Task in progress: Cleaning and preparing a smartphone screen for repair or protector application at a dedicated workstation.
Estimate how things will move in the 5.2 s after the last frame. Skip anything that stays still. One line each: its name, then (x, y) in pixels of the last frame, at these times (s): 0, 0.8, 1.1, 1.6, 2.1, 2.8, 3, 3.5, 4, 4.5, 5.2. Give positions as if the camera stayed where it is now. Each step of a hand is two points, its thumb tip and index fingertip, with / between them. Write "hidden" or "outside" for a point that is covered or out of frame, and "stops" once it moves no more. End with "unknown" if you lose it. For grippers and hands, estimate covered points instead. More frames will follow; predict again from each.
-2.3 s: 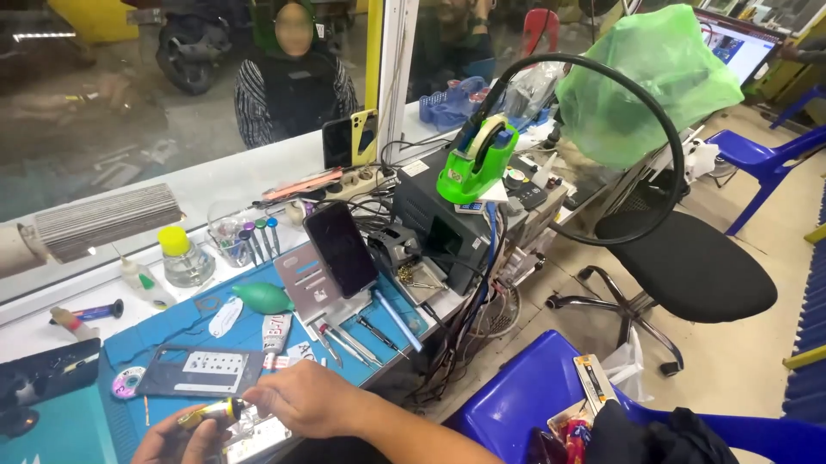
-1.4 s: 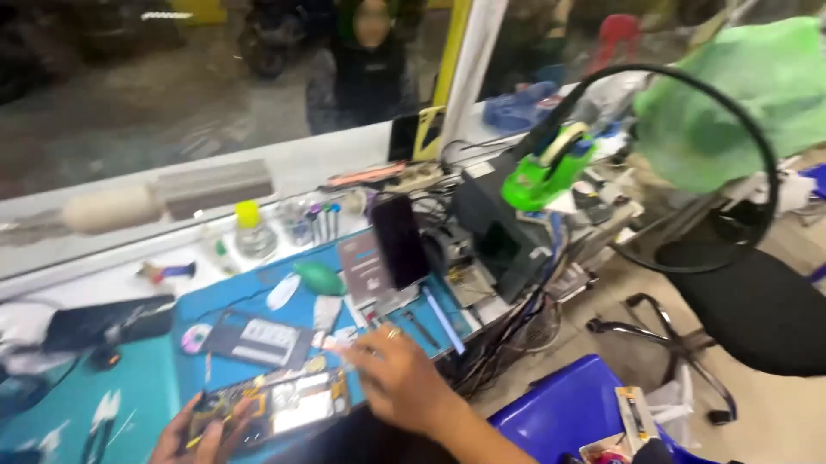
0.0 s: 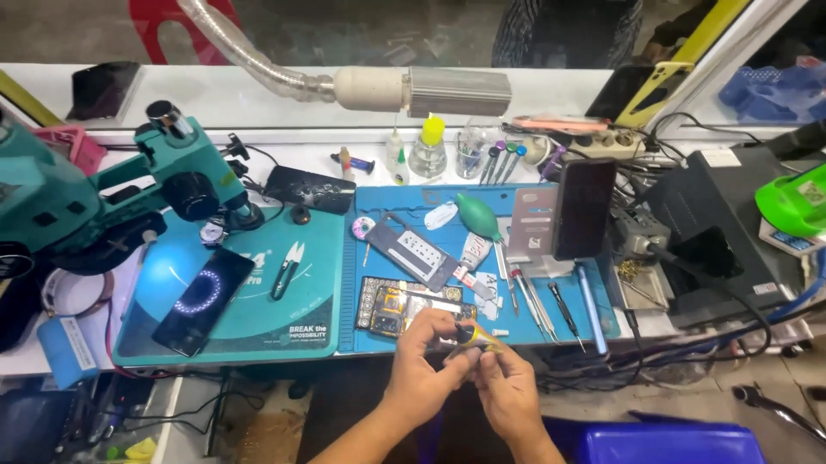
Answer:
yellow and black glue tube: (479, 340) (555, 315) (527, 311) (475, 323) (465, 326) (464, 324) (465, 326) (471, 325) (476, 314) (475, 306) (476, 293)
left hand: (474, 349)/(460, 341) (423, 333)/(416, 268) (386, 337)/(360, 254) stops
right hand: (486, 356)/(467, 326) (571, 315)/(547, 290) (529, 313)/(510, 305) (471, 328)/(471, 335) (461, 331)/(465, 336) (461, 330)/(467, 340) (461, 330)/(466, 338) (469, 331)/(470, 337) (471, 319)/(473, 327) (471, 308)/(473, 320) (473, 295)/(474, 307)

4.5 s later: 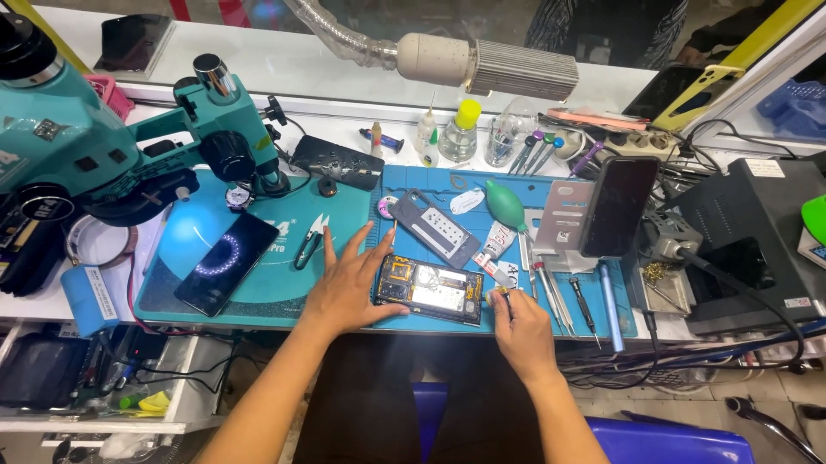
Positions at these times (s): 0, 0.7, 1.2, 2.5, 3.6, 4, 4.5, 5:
yellow and black glue tube: (499, 293) (501, 280) (505, 273) (477, 262) (442, 252) (431, 250) (424, 248) (417, 246)
right hand: (496, 294)/(495, 306) (498, 281)/(497, 293) (498, 278)/(500, 291) (472, 266)/(476, 276) (438, 256)/(443, 267) (427, 255)/(434, 265) (422, 253)/(426, 264) (413, 250)/(418, 263)

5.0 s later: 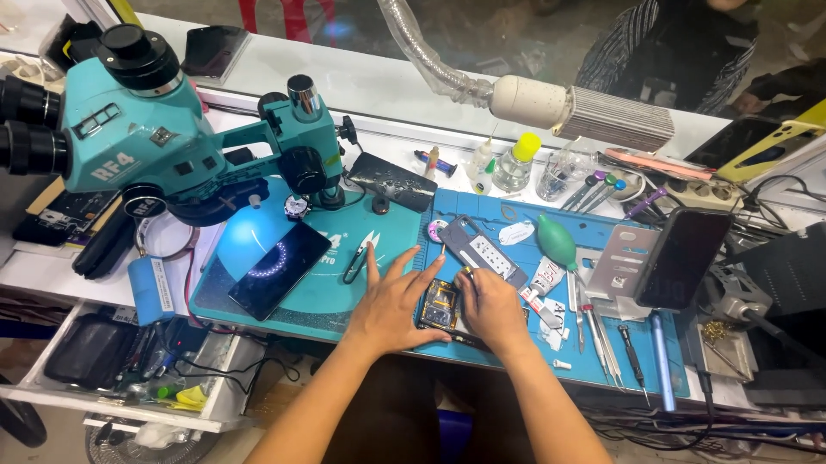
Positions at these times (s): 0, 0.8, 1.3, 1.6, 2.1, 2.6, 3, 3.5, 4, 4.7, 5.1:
yellow and black glue tube: (467, 273) (454, 270) (448, 271) (445, 278) (437, 289) (436, 299) (435, 304) (435, 306) (447, 315) (463, 320) (472, 322)
right hand: (463, 277)/(466, 290) (454, 275)/(455, 284) (446, 276)/(449, 287) (443, 283)/(446, 295) (439, 293)/(444, 307) (433, 305)/(440, 317) (431, 310)/(441, 321) (433, 313)/(441, 323) (446, 320)/(450, 329) (464, 324)/(466, 333) (471, 327)/(472, 336)

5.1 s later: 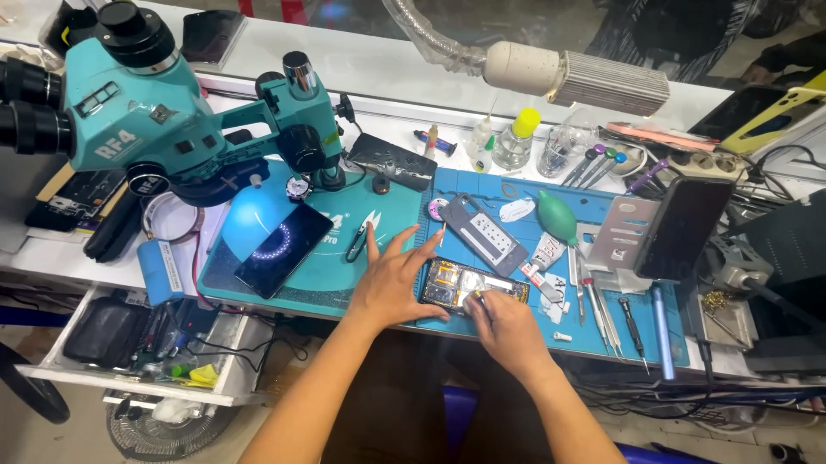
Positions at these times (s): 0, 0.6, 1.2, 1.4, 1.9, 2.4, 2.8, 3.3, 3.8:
yellow and black glue tube: (475, 298) (489, 302) (506, 307) (512, 308) (523, 314) (535, 317) (494, 311) (476, 299) (519, 315)
left hand: (447, 318)/(442, 231) (448, 319)/(443, 232) (449, 319)/(444, 232) (450, 317)/(445, 232) (452, 318)/(443, 229) (452, 325)/(444, 232) (485, 326)/(494, 303) (470, 291)/(487, 297) (521, 324)/(529, 310)
right hand: (474, 303)/(475, 312) (487, 308)/(489, 318) (504, 313)/(505, 323) (510, 315)/(509, 325) (518, 319)/(529, 335) (531, 322)/(540, 336) (512, 340)/(509, 314) (564, 340)/(563, 332) (583, 313)/(568, 302)

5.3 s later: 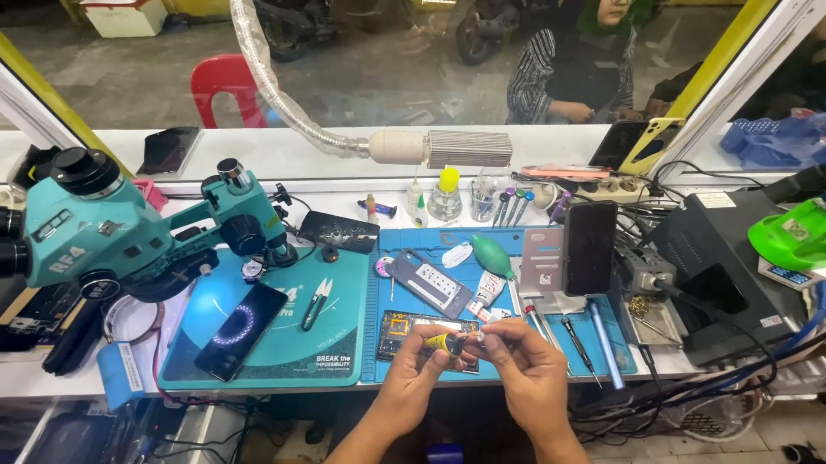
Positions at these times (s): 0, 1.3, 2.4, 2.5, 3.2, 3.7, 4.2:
yellow and black glue tube: (443, 343) (444, 345) (436, 406) (442, 408) (385, 341) (404, 273) (408, 276)
small white glue cap: (475, 336) (473, 339) (463, 409) (467, 414) (405, 334) (424, 272) (429, 275)
dark phone back cover: (429, 284) (429, 284) (429, 284) (429, 284) (424, 278) (472, 250) (428, 330)
left hand: (444, 351)/(456, 336) (446, 352)/(455, 338) (449, 402)/(447, 414) (459, 406)/(456, 420) (391, 349)/(389, 337) (410, 282)/(409, 266) (365, 338)/(367, 315)
right hand: (487, 339)/(482, 334) (486, 344)/(479, 337) (471, 415)/(467, 404) (468, 410)/(475, 418) (429, 299)/(439, 295) (478, 267)/(475, 245) (438, 358)/(421, 341)

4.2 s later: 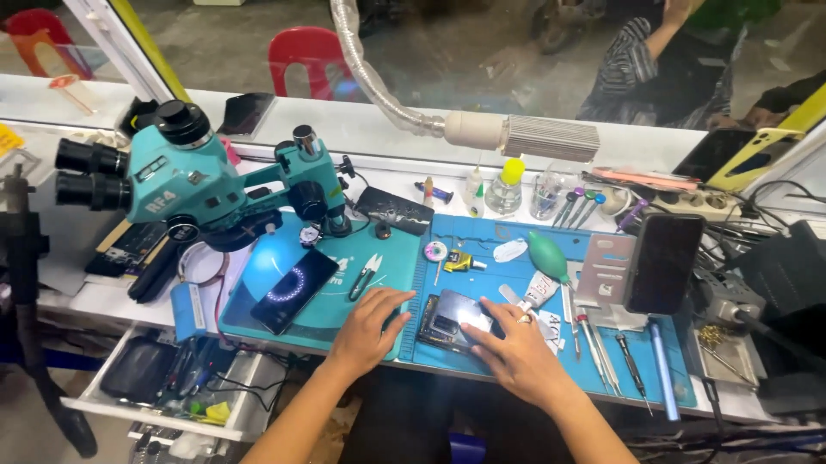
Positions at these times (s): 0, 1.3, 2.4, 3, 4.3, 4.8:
smartphone body with exposed internals: (458, 342) (458, 342) (458, 342) (461, 338) (467, 337) (460, 313)
left hand: (408, 316)/(413, 294) (414, 338)/(418, 329) (416, 341)/(421, 332) (416, 344)/(420, 337) (462, 348)/(473, 334) (452, 296)/(486, 295)
right hand: (477, 349)/(463, 329) (463, 350)/(449, 331) (463, 352)/(448, 334) (464, 353)/(450, 333) (518, 347)/(512, 324) (486, 351)/(479, 342)

